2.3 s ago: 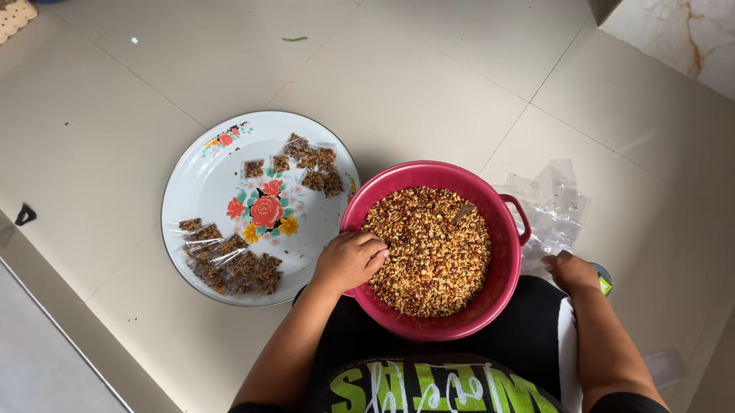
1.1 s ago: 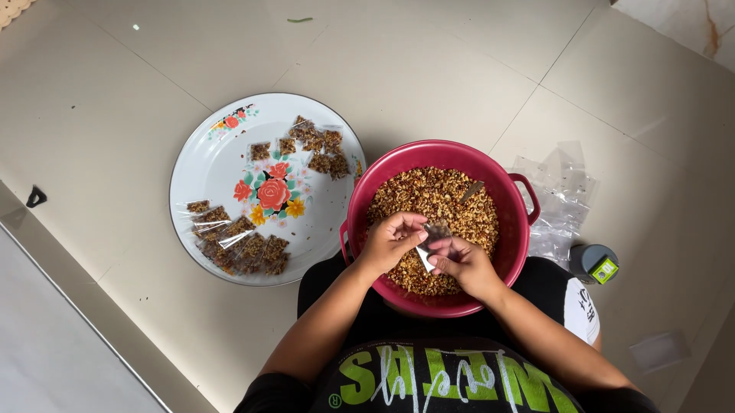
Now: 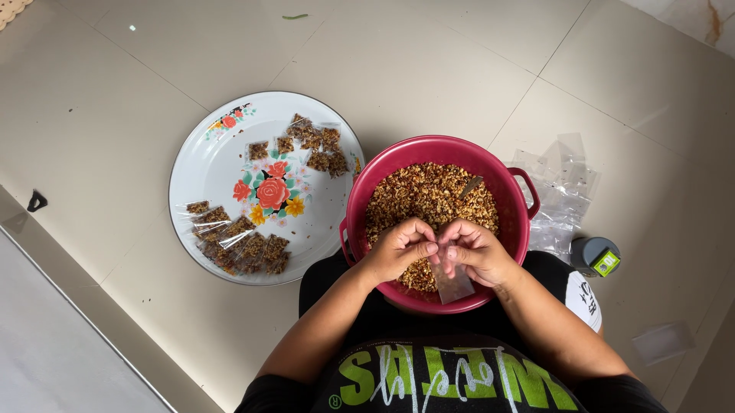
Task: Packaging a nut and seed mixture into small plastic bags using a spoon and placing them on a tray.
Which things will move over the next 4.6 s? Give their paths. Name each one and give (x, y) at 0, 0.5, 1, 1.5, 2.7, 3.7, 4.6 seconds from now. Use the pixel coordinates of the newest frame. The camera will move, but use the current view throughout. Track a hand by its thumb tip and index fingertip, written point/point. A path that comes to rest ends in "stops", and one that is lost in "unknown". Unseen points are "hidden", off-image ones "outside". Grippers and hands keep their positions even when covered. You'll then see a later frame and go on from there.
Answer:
metal spoon: (470, 188) (470, 188) (470, 188) (470, 188) (496, 221) (517, 215) (502, 221)
small clear plastic bag: (451, 275) (437, 264) (431, 253) (423, 248) (406, 234) (413, 238) (418, 240)
left hand: (436, 247)/(436, 243) (435, 239)/(435, 244) (436, 270)/(444, 238) (436, 258)/(438, 228) (421, 247)/(411, 218) (426, 253)/(418, 219) (428, 255)/(420, 218)
right hand: (446, 252)/(441, 242) (446, 272)/(446, 262) (445, 271)/(449, 268) (441, 253)/(433, 244) (514, 218)/(524, 216) (545, 202)/(558, 194) (520, 215)/(533, 198)

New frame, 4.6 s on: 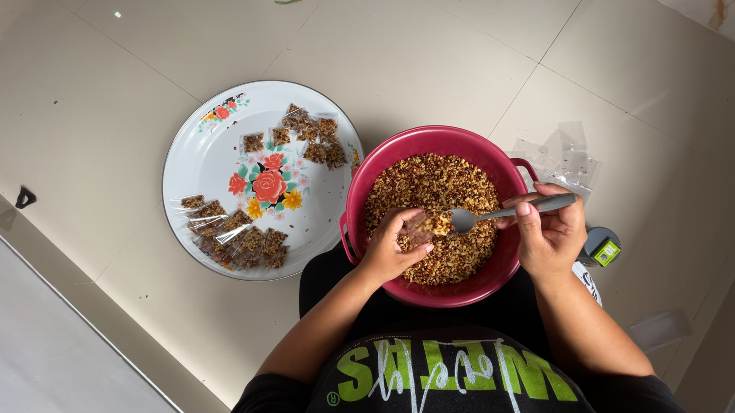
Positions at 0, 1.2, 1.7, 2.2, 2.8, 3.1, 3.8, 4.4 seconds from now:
metal spoon: (505, 212) (509, 190) (480, 199) (515, 187) (514, 185) (511, 187) (482, 210) (469, 231)
small clear plastic bag: (418, 232) (415, 224) (411, 218) (425, 233) (431, 239) stops
left hand: (428, 247)/(420, 209) (420, 238)/(420, 222) (420, 231)/(421, 212) (426, 243)/(431, 229) (432, 257)/(437, 238) stops
right hand: (523, 205)/(537, 188) (535, 188)/(552, 183) (495, 190)/(505, 186) (540, 170)/(554, 160) (534, 167)/(549, 155) (528, 176)/(545, 159) (494, 215)/(502, 206) (473, 231)/(475, 226)

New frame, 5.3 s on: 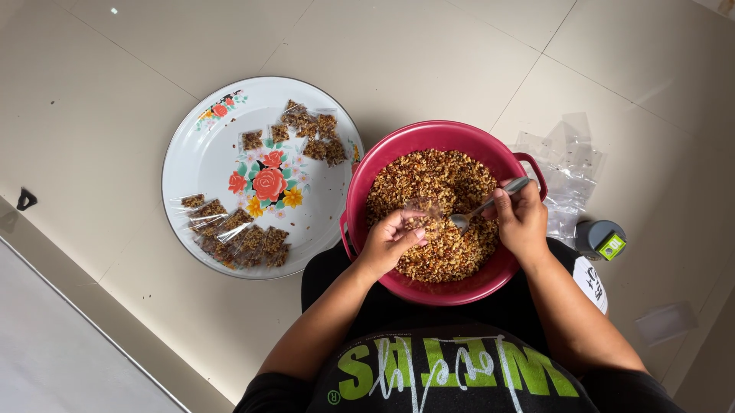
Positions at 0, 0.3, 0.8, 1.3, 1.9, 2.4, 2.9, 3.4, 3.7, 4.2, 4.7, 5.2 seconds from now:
metal spoon: (486, 204) (502, 197) (533, 178) (512, 183) (504, 189) (529, 182) (518, 208) stops
small clear plastic bag: (421, 220) (427, 219) (431, 233) stops
left hand: (422, 233)/(424, 218) (427, 241)/(428, 218) (432, 251)/(435, 229) (432, 250)/(435, 227) (434, 248)/(434, 227) (426, 239)/(428, 216) (423, 233)/(425, 216) (424, 233)/(425, 217) (423, 229)/(424, 228) (423, 232)/(426, 231) (430, 238)/(430, 225) (431, 246)/(431, 234)
right hand: (502, 189)/(506, 186) (522, 179)/(526, 174) (560, 158)/(570, 153) (530, 171)/(543, 158) (522, 177)/(536, 164) (563, 165)/(594, 152) (540, 192)/(567, 172) (429, 228)/(430, 220) (429, 231)/(433, 231) (434, 231)/(437, 236) (436, 230)/(440, 230) (438, 228)/(438, 228)

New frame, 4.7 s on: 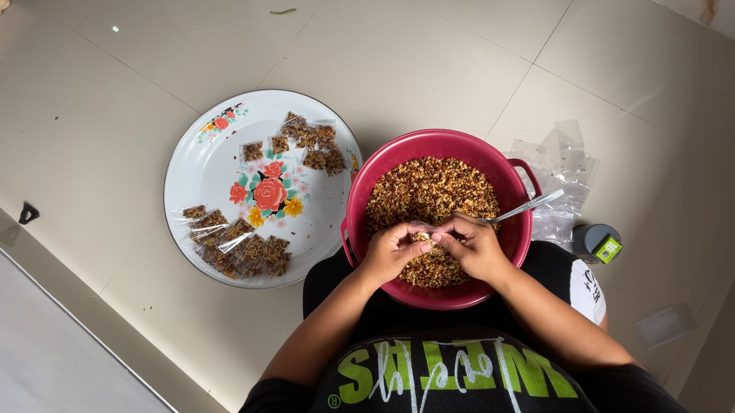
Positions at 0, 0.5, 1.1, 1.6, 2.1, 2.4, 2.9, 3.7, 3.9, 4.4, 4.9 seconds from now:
left hand: (429, 244)/(429, 232) (430, 252)/(430, 240) (433, 251)/(432, 232) (419, 235)/(419, 236) (420, 241)/(423, 238) (417, 236)/(420, 233) (423, 229)/(425, 227) stops
right hand: (435, 236)/(438, 236) (436, 234)/(437, 234) (439, 231)/(439, 232) (428, 245)/(430, 236) (426, 255)/(428, 242) (424, 257)/(421, 242) (428, 251)/(422, 241) (647, 370)/(633, 369) (608, 389)/(598, 391) (487, 293)/(478, 242) (420, 256)/(417, 237)

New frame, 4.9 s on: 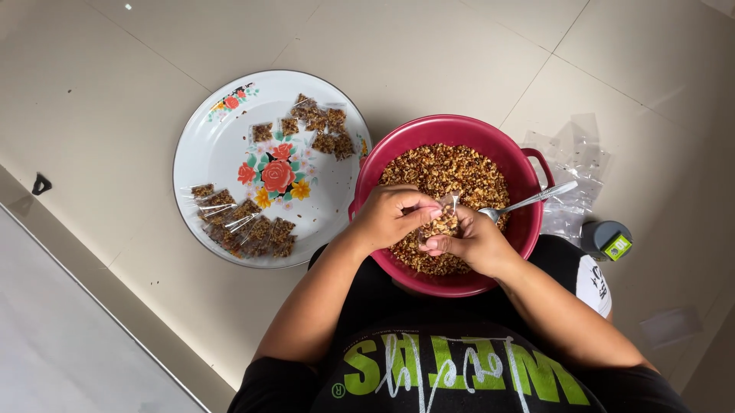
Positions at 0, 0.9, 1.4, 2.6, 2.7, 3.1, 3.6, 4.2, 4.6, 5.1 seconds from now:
metal spoon: (523, 203) (503, 208) stops
small clear plastic bag: (441, 221) (280, 253) (296, 242) stops
small clear plastic bag: hidden hidden hidden (563, 219) (566, 219) (664, 183) (492, 169) (448, 214) (436, 228) (431, 233)
left hand: (437, 210)/(436, 209) (273, 258)/(270, 253) (293, 246)/(290, 237) (310, 232)/(316, 224) (316, 229)/(323, 221) (324, 234)/(330, 225) (444, 192)/(440, 160) (433, 194)/(433, 190) (435, 208)/(438, 206) (441, 218)/(446, 223)
right hand: (428, 242)/(426, 223) (464, 224)/(462, 208) (505, 227)/(505, 211) (563, 223)/(559, 212) (565, 220)/(565, 215) (665, 206)/(663, 203) (501, 177)/(505, 180) (459, 217)/(461, 213) (460, 216)/(453, 203) (459, 231)/(455, 229)

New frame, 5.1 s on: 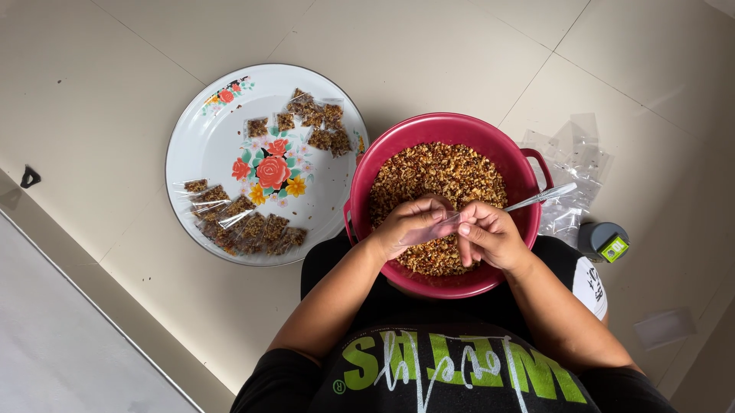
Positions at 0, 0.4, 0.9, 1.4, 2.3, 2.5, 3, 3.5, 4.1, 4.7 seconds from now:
metal spoon: (523, 203) (523, 203) (523, 203) (523, 203) (512, 233) (506, 218) (449, 212) (490, 194) (487, 197) (535, 189)
small clear plastic bag: (432, 231) (438, 257) (438, 236) (434, 218) (424, 213) (419, 210) (418, 209) (419, 211) stops
left hand: (442, 215)/(448, 221) (445, 223)/(453, 223) (452, 259)/(463, 216) (445, 238)/(438, 198) (438, 230)/(427, 193) (436, 229)/(424, 191) (436, 227)/(423, 189) (435, 228)/(422, 190) stops
right hand: (460, 229)/(456, 227) (454, 252)/(446, 247) (454, 245)/(448, 243) (542, 180)/(563, 171) (533, 226)/(542, 217) (537, 211)/(547, 201) (463, 213)/(458, 205) (525, 186)/(522, 184) (525, 179)/(521, 176) (599, 174)/(595, 173)

